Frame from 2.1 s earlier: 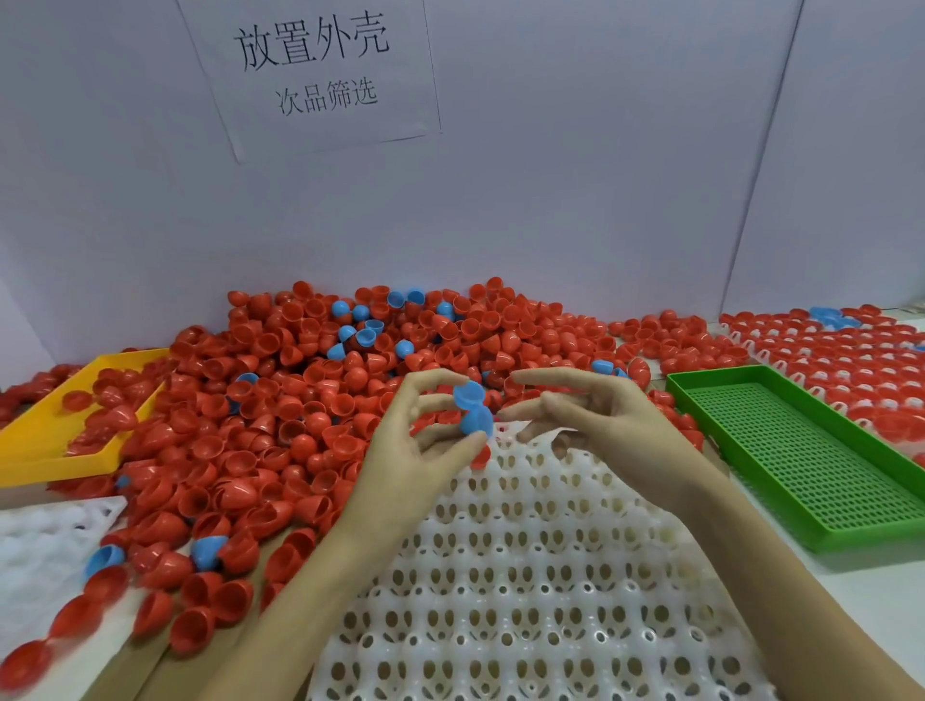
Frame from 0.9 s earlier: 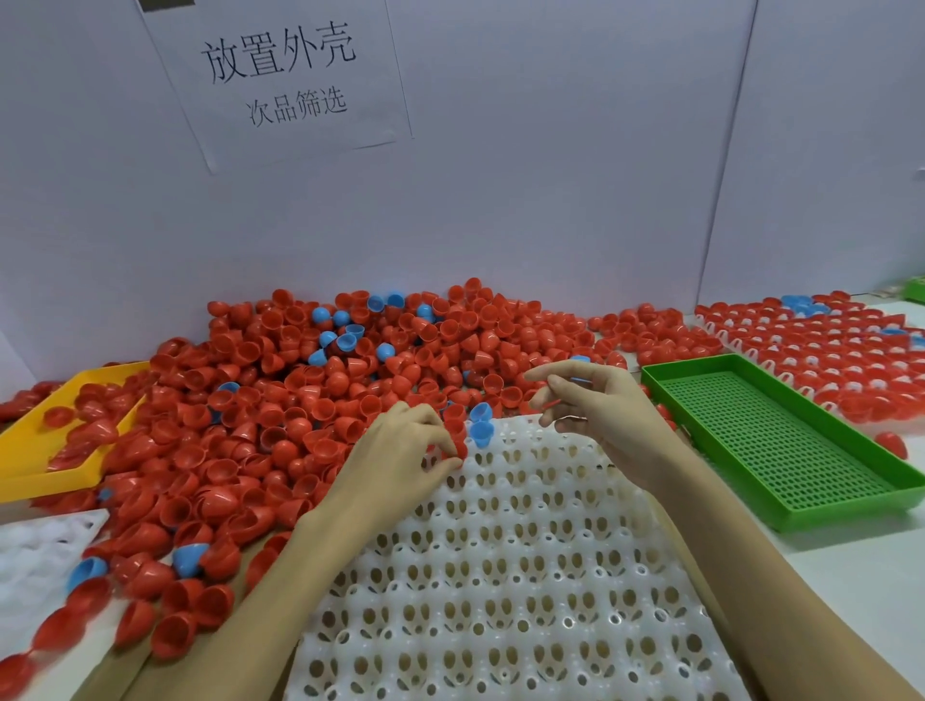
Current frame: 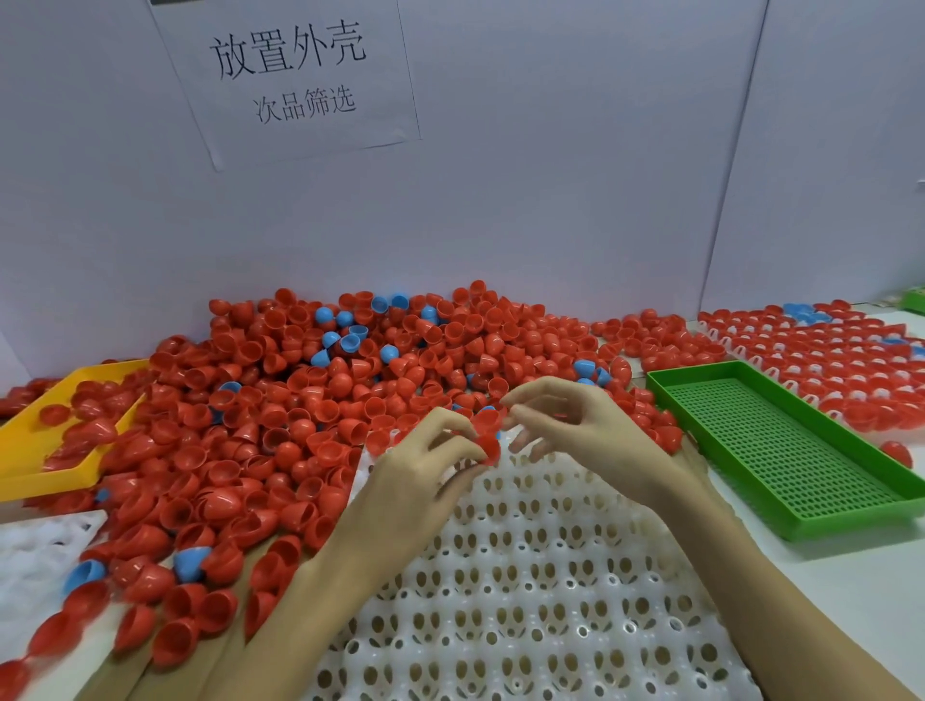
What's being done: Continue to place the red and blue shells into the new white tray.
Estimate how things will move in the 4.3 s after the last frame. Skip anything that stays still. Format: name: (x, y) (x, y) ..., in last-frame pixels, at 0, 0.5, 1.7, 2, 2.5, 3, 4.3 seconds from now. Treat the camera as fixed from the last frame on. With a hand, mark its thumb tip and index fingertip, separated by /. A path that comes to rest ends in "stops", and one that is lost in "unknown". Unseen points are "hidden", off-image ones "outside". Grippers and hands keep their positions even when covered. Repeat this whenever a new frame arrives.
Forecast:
red plastic shell: (487, 437) hidden (515, 435) stops
red plastic shell: hidden hidden (447, 373) (488, 423) (477, 446) (509, 439) (544, 439)
left hand: (482, 468)/(484, 456) (526, 428)/(523, 425) (454, 369)/(448, 354) (488, 423)/(476, 400) (492, 452)/(498, 398) (516, 477)/(517, 413) (356, 415)/(357, 407)
right hand: (514, 411)/(506, 403) (595, 376)/(575, 373) (583, 374)/(563, 376) (518, 419)/(501, 400) (510, 424)/(498, 422) (516, 435)/(511, 419) (555, 433)/(528, 432)

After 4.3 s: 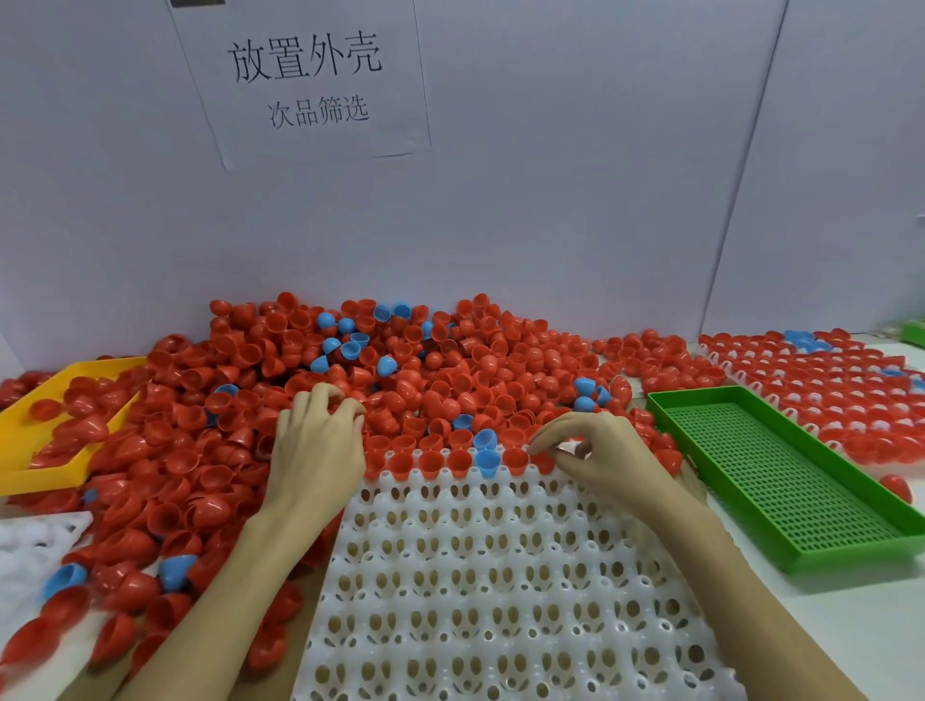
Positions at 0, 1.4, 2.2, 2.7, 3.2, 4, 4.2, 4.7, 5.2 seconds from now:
red plastic shell: hidden (474, 452) (569, 448) hidden hidden (575, 450) stops
red plastic shell: hidden hidden (375, 430) (453, 457) (440, 459) (596, 449) (601, 455) stops
left hand: (354, 424)/(356, 416) (467, 462)/(452, 428) (367, 412)/(395, 428) (459, 476)/(460, 441) (434, 435)/(473, 478) (389, 425)/(420, 449) (349, 416)/(370, 425) (336, 458)/(327, 448) (423, 431)/(422, 395)
right hand: (554, 451)/(528, 449) (497, 466)/(485, 425) (553, 456)/(575, 458) (503, 456)/(487, 444) (488, 474)/(473, 452) (584, 453)/(588, 444) (578, 433)/(586, 440) (572, 421)/(570, 445) (570, 407)/(561, 423)

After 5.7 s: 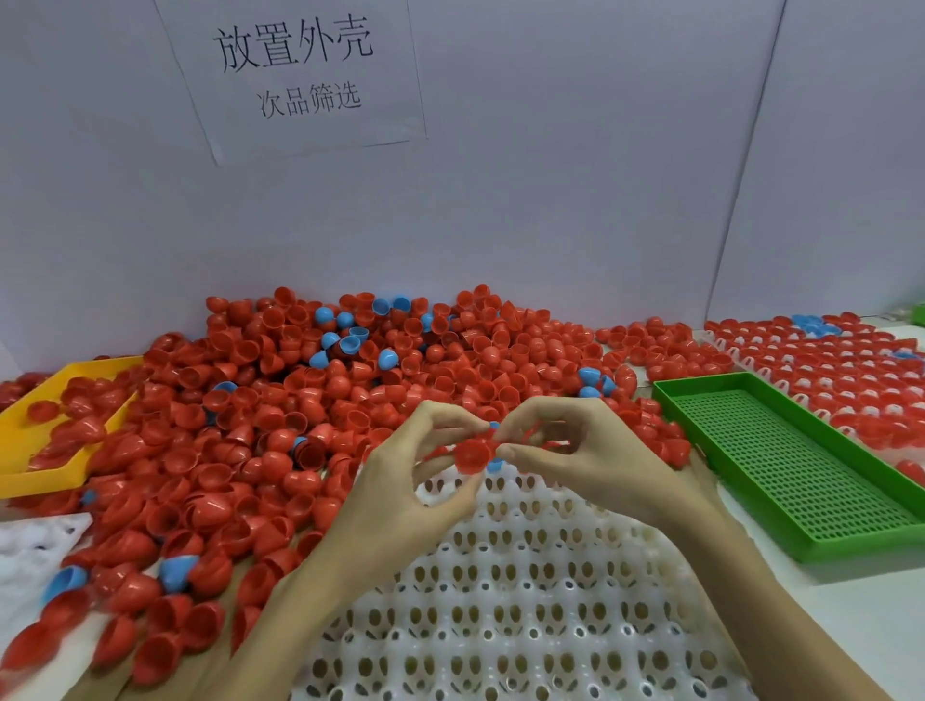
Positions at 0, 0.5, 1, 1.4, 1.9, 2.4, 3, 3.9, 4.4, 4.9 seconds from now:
red plastic shell: (474, 452) (460, 475) (363, 500) (373, 499) stops
red plastic shell: hidden hidden hidden hidden hidden (351, 488) (389, 408) (453, 440) (474, 456) (405, 459)
left hand: (484, 474)/(483, 424) (467, 451)/(468, 454) (373, 489)/(383, 483) (317, 438)/(330, 413) (349, 478)/(354, 469) (365, 498)/(363, 475) (384, 434)/(385, 408) (429, 457)/(439, 436) (445, 445)/(450, 422) (401, 452)/(397, 453)
right hand: (500, 450)/(497, 442) (480, 473)/(465, 463) (528, 418)/(513, 436) (516, 462)/(497, 478) (539, 534)/(507, 545) (562, 498)/(522, 506) (549, 419)/(521, 422) (520, 460)/(490, 408) (500, 475)/(492, 451) (520, 434)/(495, 412)

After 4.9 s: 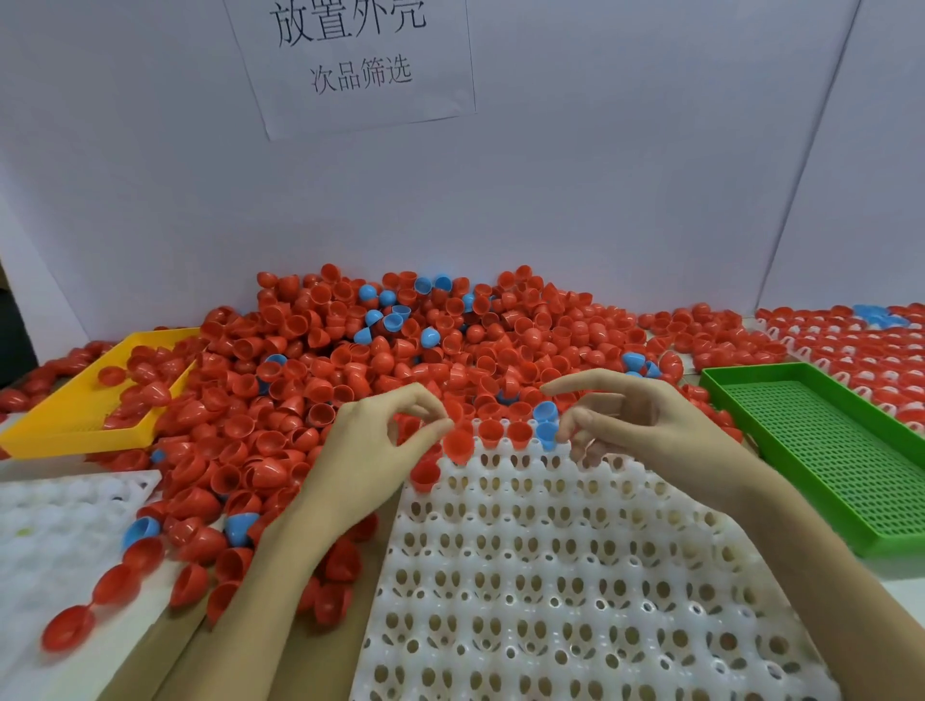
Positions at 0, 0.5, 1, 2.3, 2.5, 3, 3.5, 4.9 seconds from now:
red plastic shell: (457, 432) (457, 468) stops
red plastic shell: hidden hidden hidden (362, 314) (494, 391) (540, 434) (487, 469) (483, 468)
left hand: (452, 425)/(449, 427) (432, 362)/(463, 375) (355, 376)/(369, 405) (376, 321)/(381, 311) (482, 376)/(492, 383) (519, 425)/(514, 423) (488, 464)/(498, 453) (441, 365)/(455, 358)
right hand: (574, 413)/(548, 390) (582, 410)/(556, 398) (595, 405)/(571, 403) (594, 397)/(571, 401) (579, 406)/(556, 394) (548, 451)/(542, 418) (596, 390)/(574, 387) (620, 377)/(595, 385)

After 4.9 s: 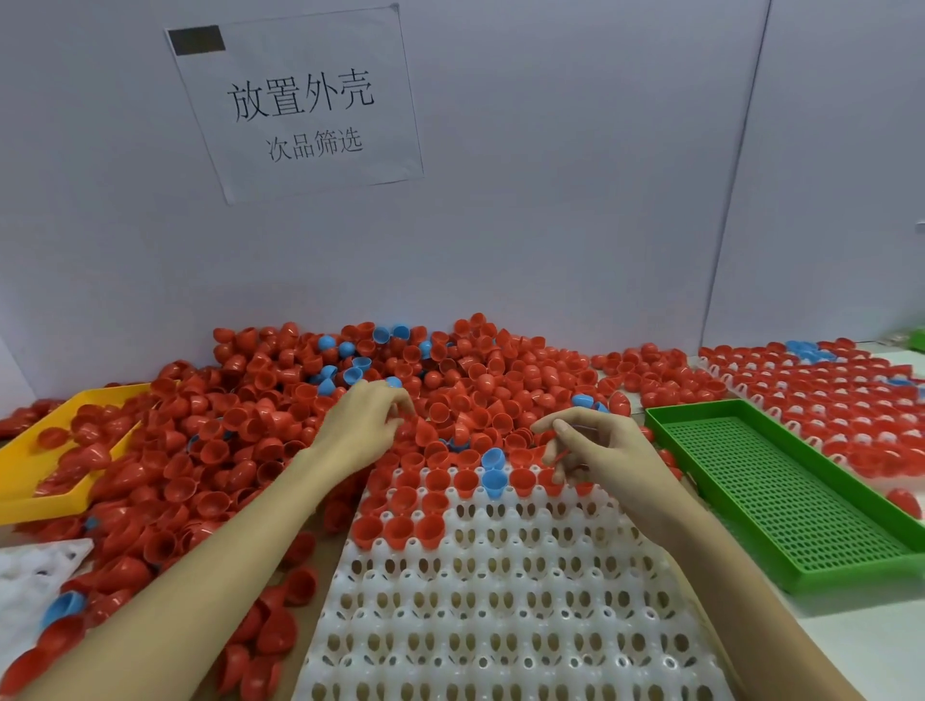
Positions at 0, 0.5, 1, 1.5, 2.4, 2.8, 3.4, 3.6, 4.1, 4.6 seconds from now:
red plastic shell: hidden hidden (417, 406) (443, 516) (462, 526) stops
red plastic shell: hidden hidden hidden hidden hidden hidden hidden (465, 415) (398, 434) (463, 478)
left hand: (393, 414)/(407, 407) (438, 401)/(448, 392) (423, 407)/(412, 401) (435, 520)/(446, 508) (468, 530)/(481, 501) (461, 432)/(468, 423) (461, 426)/(481, 408) (454, 419)/(471, 406) (421, 435)/(415, 410) (446, 450)/(470, 458)
right hand: (557, 423)/(534, 432) (554, 427)/(531, 435) (555, 428)/(531, 435) (553, 425)/(527, 431) (554, 425)/(531, 433) (564, 420)/(541, 427) (561, 425)/(539, 433) (562, 424)/(539, 433) (561, 423)/(538, 429) (484, 478)/(459, 452)

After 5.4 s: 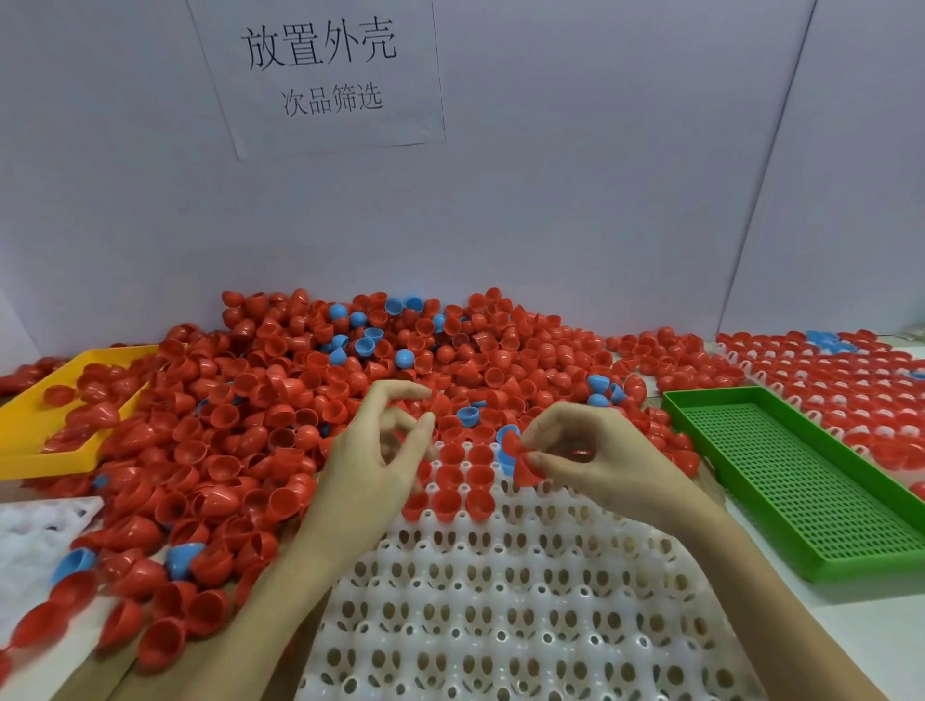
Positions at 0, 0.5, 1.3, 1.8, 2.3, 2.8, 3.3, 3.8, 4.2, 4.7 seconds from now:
red plastic shell: (520, 460) (510, 497) stops
red plastic shell: hidden hidden hidden hidden (400, 376) (412, 395) (503, 454) (506, 446) (538, 430) (487, 447)
blue plastic shell: (405, 358) (405, 358) (405, 358) (405, 358) (412, 376) (456, 397) stops
left hand: (429, 418)/(430, 395) (487, 512)/(496, 489) (346, 415)/(348, 402) (398, 384)/(408, 348) (408, 392)/(407, 382) (423, 408)/(427, 376) (501, 469)/(494, 429) (495, 456)/(500, 436) (490, 462)/(503, 446) (475, 436)/(496, 437)
right hand: (529, 460)/(527, 447) (556, 428)/(546, 440) (607, 401)/(605, 406) (606, 398)/(595, 403) (601, 400)/(588, 410) (597, 402)/(584, 412) (528, 452)/(519, 449) (519, 455)/(506, 439) (540, 432)/(526, 424) (523, 438)/(513, 463)

